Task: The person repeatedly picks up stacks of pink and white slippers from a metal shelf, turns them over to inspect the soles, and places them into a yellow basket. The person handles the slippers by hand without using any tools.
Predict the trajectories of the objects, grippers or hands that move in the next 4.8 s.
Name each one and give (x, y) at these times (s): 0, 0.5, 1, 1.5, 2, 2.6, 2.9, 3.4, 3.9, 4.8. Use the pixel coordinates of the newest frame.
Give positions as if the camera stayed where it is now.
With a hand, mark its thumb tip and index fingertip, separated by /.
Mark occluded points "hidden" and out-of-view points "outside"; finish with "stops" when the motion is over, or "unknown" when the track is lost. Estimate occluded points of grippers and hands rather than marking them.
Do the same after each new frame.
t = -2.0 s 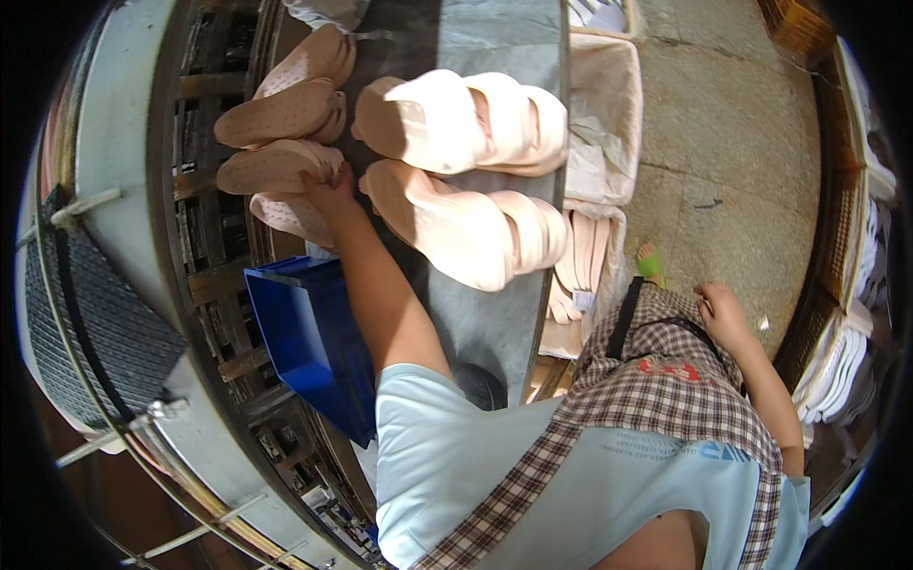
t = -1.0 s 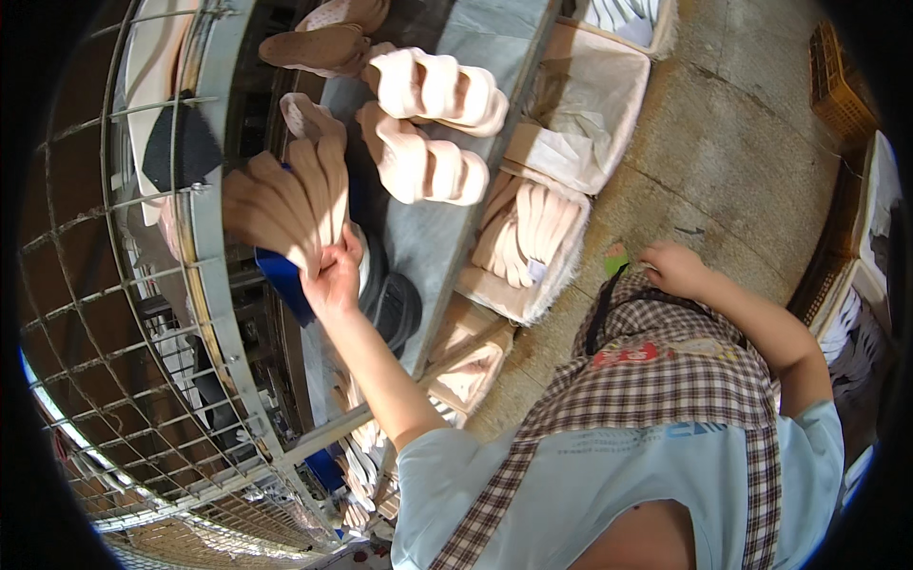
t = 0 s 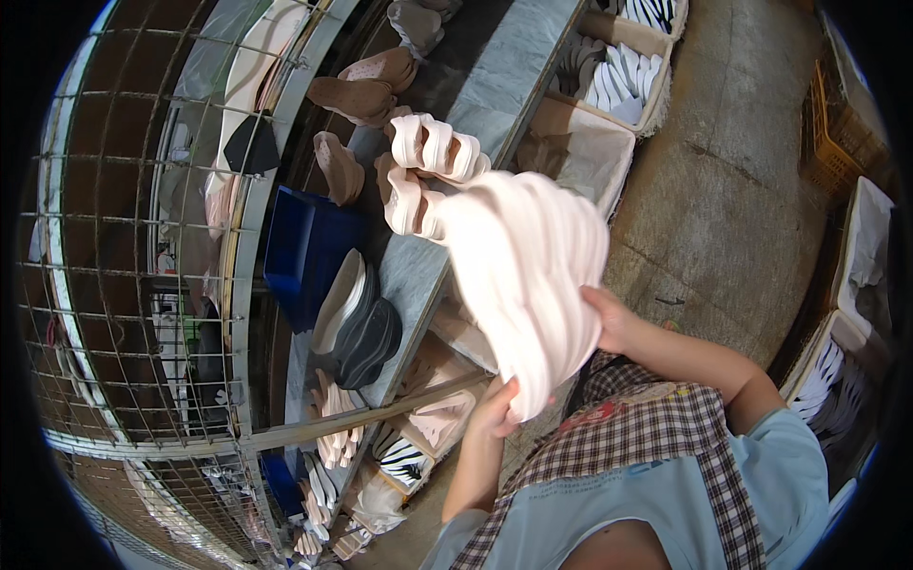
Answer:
stack of pink slipper soles: (528, 278) (626, 259) (622, 312) (625, 305) (602, 250) (612, 251) (627, 282) (617, 275) (597, 284) (602, 297)
left hand: (515, 380)/(530, 356) (585, 243)/(588, 226) (617, 272)/(634, 261) (605, 265)/(639, 272) (559, 235)/(596, 222) (553, 277)/(586, 256) (564, 304)/(593, 279) (540, 279)/(579, 247) (526, 269)/(580, 241) (511, 264)/(584, 233)
right hand: (574, 285)/(553, 279) (670, 274)/(644, 276) (666, 298)/(643, 315) (662, 295)/(638, 314) (652, 308)/(659, 246) (666, 291)/(676, 211) (685, 245)/(682, 192) (699, 277)/(682, 242) (712, 274)/(668, 221) (693, 285)/(658, 250)

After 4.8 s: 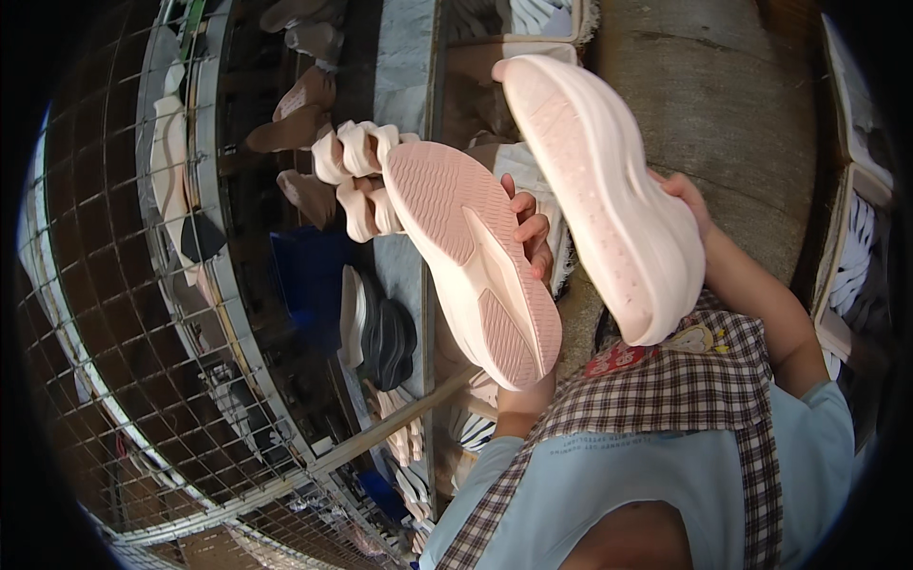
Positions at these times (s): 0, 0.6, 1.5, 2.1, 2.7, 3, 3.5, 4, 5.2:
stack of pink slipper soles: (556, 235) (572, 230) (588, 233) (557, 287) (555, 309) (535, 309) (515, 267) (507, 267) (507, 267)
white woven sack of pink soles: (436, 308) (436, 308) (436, 308) (436, 308) (436, 308) (436, 308) (436, 308) (436, 308) (468, 244)
left hand: (450, 237)/(510, 177) (467, 227)/(512, 182) (561, 222)/(560, 194) (545, 255)/(557, 241) (542, 297)/(544, 294) (520, 297)/(510, 299) (505, 273)/(486, 265) (532, 329)/(537, 340) (514, 385)/(518, 394)
right hand: (659, 187)/(609, 161) (659, 195)/(611, 172) (630, 199)/(618, 183) (582, 269)/(576, 230) (572, 305)/(581, 282) (562, 302)/(571, 286) (541, 285)/(539, 275) (575, 201)/(574, 204) (529, 209)/(539, 215)

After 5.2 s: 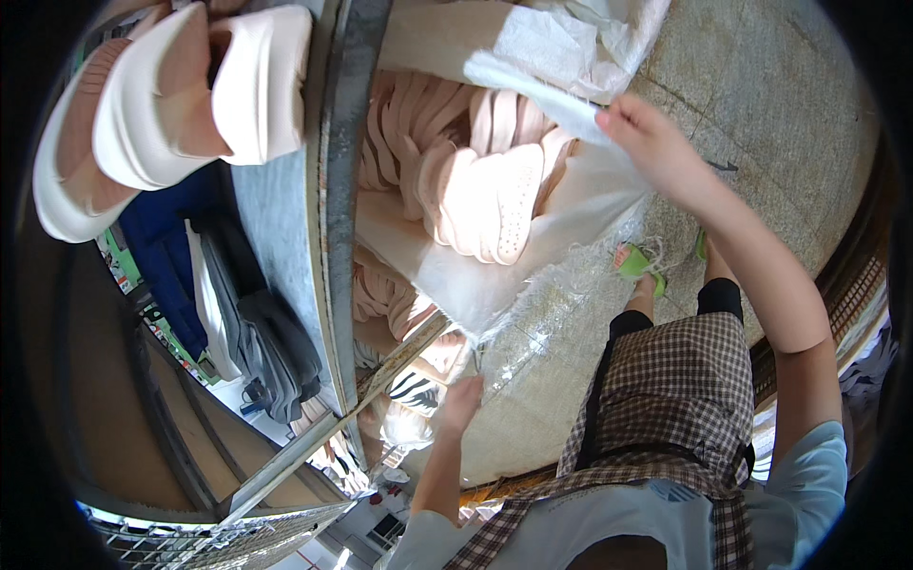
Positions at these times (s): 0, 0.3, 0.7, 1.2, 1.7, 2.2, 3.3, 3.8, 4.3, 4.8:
white woven sack of pink soles: (492, 185) (477, 185) (480, 189) (462, 194) (473, 170) (525, 192) (761, 544) (788, 527) hidden hidden
left hand: (476, 380)/(480, 392) (465, 348)/(463, 351) (358, 224)/(335, 233) (307, 231)/(311, 234) (366, 234)/(366, 232) (413, 257)/(421, 259) outside/(530, 559) outside outside (877, 181)/(840, 183)
right hand: (597, 114)/(611, 133) (577, 176)/(579, 167) (530, 129)/(529, 98) (402, 39)/(393, 36) (408, 1)/(401, 6) (580, 137)/(608, 139) unknown

